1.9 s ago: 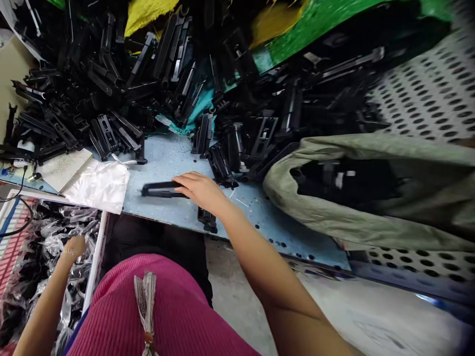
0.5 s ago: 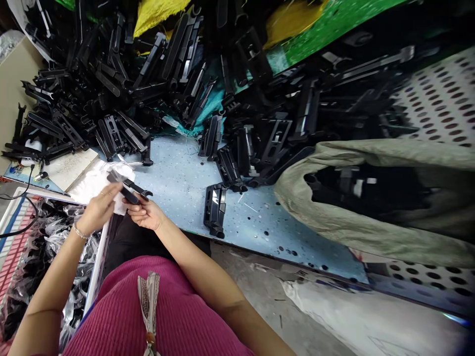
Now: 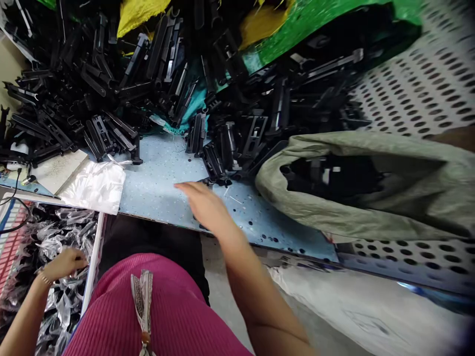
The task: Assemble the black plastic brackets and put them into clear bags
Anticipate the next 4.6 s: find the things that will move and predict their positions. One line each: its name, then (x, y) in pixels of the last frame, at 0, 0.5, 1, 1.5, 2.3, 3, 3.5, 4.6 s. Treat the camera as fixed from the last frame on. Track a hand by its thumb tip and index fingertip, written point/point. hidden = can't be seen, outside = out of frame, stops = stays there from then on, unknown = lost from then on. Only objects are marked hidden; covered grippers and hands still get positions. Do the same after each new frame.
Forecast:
black plastic bracket pair: (177, 191) (165, 182) (138, 170) (130, 165) (113, 193) hidden hidden hidden
black plastic bracket pair: (214, 163) (214, 163) (214, 163) (214, 163) (214, 163) (214, 163) (210, 175) (169, 183)
left hand: (95, 264)/(91, 269) (102, 212)/(103, 217) (110, 183)/(103, 184) (107, 182)/(103, 187) (94, 189)/(98, 170) unknown
right hand: (186, 197)/(169, 189) (176, 188)/(171, 186) (137, 182)/(134, 185) (131, 177)/(128, 181) (120, 202)/(116, 210) (173, 185)/(168, 180) (205, 175)/(210, 176) (157, 209)/(163, 212)

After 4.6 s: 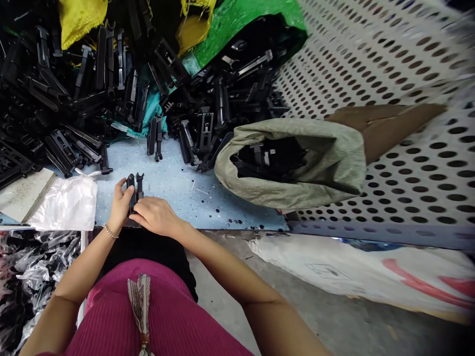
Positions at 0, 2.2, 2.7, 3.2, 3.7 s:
black plastic bracket pair: (135, 192) (150, 200) (149, 186) (146, 203) (146, 203)
black plastic bracket pair: (154, 136) (154, 136) (154, 136) (154, 136) (120, 182)
right hand: (130, 218)/(137, 219) (145, 193)/(144, 199) (141, 197)/(141, 202) (156, 151)/(158, 147) (138, 188)/(135, 193)

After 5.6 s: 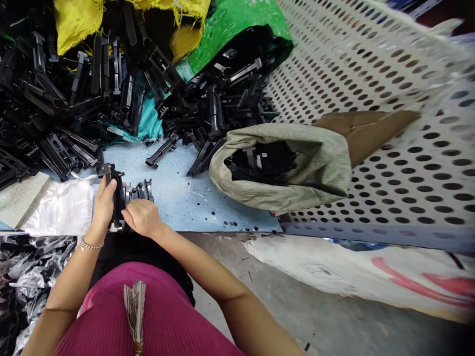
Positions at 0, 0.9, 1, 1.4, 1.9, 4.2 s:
black plastic bracket pair: (112, 193) hidden hidden hidden (130, 213) (130, 213)
black plastic bracket pair: hidden (131, 189) (129, 188) (109, 192) (117, 206) (115, 204)
black plastic bracket pair: (206, 156) (206, 156) (206, 156) (206, 156) (204, 155) (104, 200)
right hand: (119, 211)/(129, 214) (145, 165)/(143, 180) (141, 165)/(142, 186) (115, 216)/(120, 215) (192, 163)/(191, 158) (132, 214)/(135, 229)

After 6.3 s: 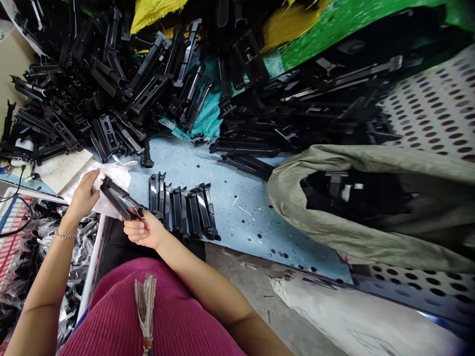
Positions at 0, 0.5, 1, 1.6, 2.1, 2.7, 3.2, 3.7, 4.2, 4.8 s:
black plastic bracket pair: (175, 211) (175, 211) (175, 211) (175, 211) (175, 211) (175, 211) (175, 211) (175, 211) (173, 215) (158, 207)
black plastic bracket pair: (157, 196) (157, 196) (145, 195) (140, 171) (126, 170) (116, 196) (120, 198) (130, 199) hidden hidden
black plastic bracket pair: (121, 199) (102, 215) hidden hidden hidden hidden hidden hidden hidden hidden
clear plastic bag: (109, 184) (101, 208) hidden hidden hidden hidden hidden hidden hidden hidden
clear plastic bag: hidden hidden hidden (106, 190) (104, 192) (108, 185) (109, 184) (118, 181) hidden hidden
left hand: (95, 191)/(99, 170) (101, 250)/(114, 236) (71, 240)/(61, 245) (109, 184)/(106, 189) (104, 185)/(99, 184) (93, 184)/(101, 185) (92, 184)/(100, 173) (107, 208)/(117, 189) (84, 258)/(84, 261) (101, 206)/(100, 213)
right hand: (125, 206)/(123, 217) (121, 232)/(116, 230) (154, 183)/(145, 183) (143, 185)/(140, 185) (123, 184)/(125, 184) (124, 204)/(123, 207) (123, 206)/(116, 212) (132, 204)/(128, 210) (165, 204)/(149, 198) (165, 217)/(169, 211)

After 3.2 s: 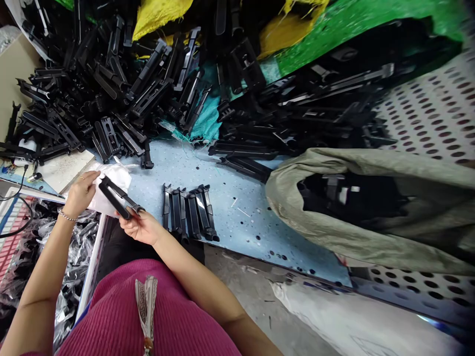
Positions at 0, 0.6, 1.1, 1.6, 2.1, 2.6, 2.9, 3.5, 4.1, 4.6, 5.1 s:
black plastic bracket pair: (190, 214) (190, 214) (190, 214) (190, 214) (190, 214) (190, 214) (190, 214) (187, 214) (157, 210) (135, 175) (119, 173)
black plastic bracket pair: (172, 209) (172, 209) (171, 215) (157, 208) (142, 181) (123, 198) (127, 196) hidden hidden hidden hidden
clear plastic bag: hidden hidden hidden hidden (106, 189) (110, 184) (116, 184) hidden hidden hidden hidden
left hand: (93, 184)/(101, 173) (107, 208)/(117, 189) (84, 258)/(84, 260) (102, 206)/(100, 213) (111, 185)/(105, 186) (100, 184)/(106, 177) (111, 206)/(122, 191) unknown
right hand: (123, 207)/(116, 212) (132, 205)/(128, 210) (165, 204)/(149, 198) (165, 218)/(169, 212) (140, 191)/(136, 188) (127, 202)/(124, 206) (127, 202)/(124, 206) (189, 219)/(193, 217) (170, 220)/(166, 207) (135, 188)/(133, 185) (118, 183)/(117, 183)

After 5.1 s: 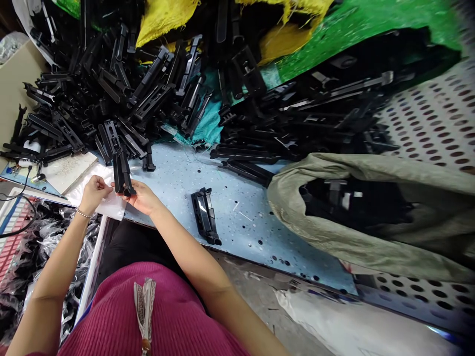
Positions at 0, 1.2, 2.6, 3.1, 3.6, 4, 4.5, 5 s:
black plastic bracket pair: (206, 216) (206, 216) (206, 216) (197, 211) (150, 186) (120, 167) (121, 173) (117, 200)
black plastic bracket pair: (122, 173) (126, 179) (79, 244) hidden hidden hidden hidden hidden
clear plastic bag: (108, 195) (106, 190) (74, 236) hidden hidden hidden hidden hidden
left hand: (112, 188)/(103, 184) (98, 189)/(100, 188) (83, 252)/(92, 243) (80, 241)/(76, 247) (116, 187)/(112, 189) (111, 188)/(100, 185) (100, 186)/(103, 184) (95, 186)/(103, 175)
right hand: (121, 184)/(120, 183) (126, 193)/(129, 193) (134, 231)/(122, 221) (210, 205)/(201, 201) (153, 196)/(149, 197) (120, 178)/(118, 179) (120, 181)/(121, 184) (122, 208)/(121, 213)

